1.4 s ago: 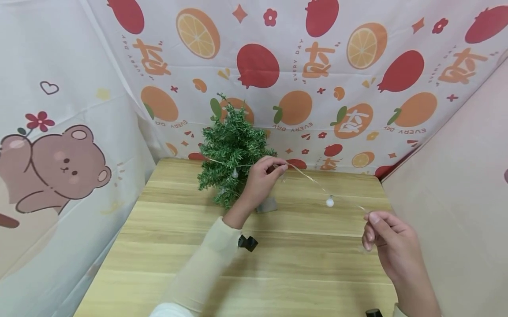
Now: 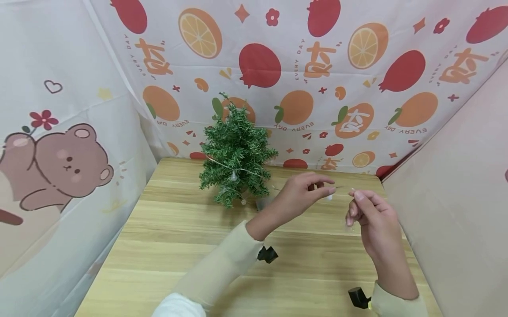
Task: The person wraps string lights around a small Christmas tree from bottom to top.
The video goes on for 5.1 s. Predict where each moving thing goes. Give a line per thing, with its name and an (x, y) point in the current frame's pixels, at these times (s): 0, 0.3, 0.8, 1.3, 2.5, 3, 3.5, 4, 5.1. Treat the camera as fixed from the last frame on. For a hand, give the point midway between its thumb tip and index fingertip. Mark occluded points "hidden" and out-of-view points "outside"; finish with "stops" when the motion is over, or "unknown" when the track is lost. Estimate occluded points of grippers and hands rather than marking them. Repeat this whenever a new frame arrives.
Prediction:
string lights with white bulbs: (278, 188) (275, 184) (277, 178) (272, 164) (285, 113) (279, 106) (269, 99) (253, 98) (228, 95)
left hand: (323, 189) (331, 186) (322, 180) (319, 153) (271, 99) (264, 90) (256, 81) (236, 78) (218, 88)
right hand: (342, 197) (347, 194) (343, 193) (323, 192) (287, 168) (272, 146) (258, 141) (244, 132) (189, 104)

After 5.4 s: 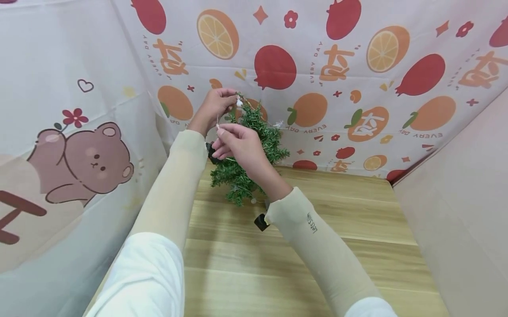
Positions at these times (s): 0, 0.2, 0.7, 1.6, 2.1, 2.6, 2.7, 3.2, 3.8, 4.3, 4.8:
string lights with white bulbs: (240, 104) (238, 108) (229, 124) (228, 151) (239, 148) (251, 156) (252, 156) (254, 139) (250, 123) (245, 116) (241, 117)
left hand: (226, 95) (225, 98) (217, 114) (207, 122) (212, 135) (229, 147) (230, 148) (230, 142) (230, 127) (231, 114) (227, 115)
right hand: (202, 128) (202, 138) (202, 159) (217, 157) (234, 164) (246, 171) (247, 170) (258, 141) (248, 107) (231, 101) (227, 115)

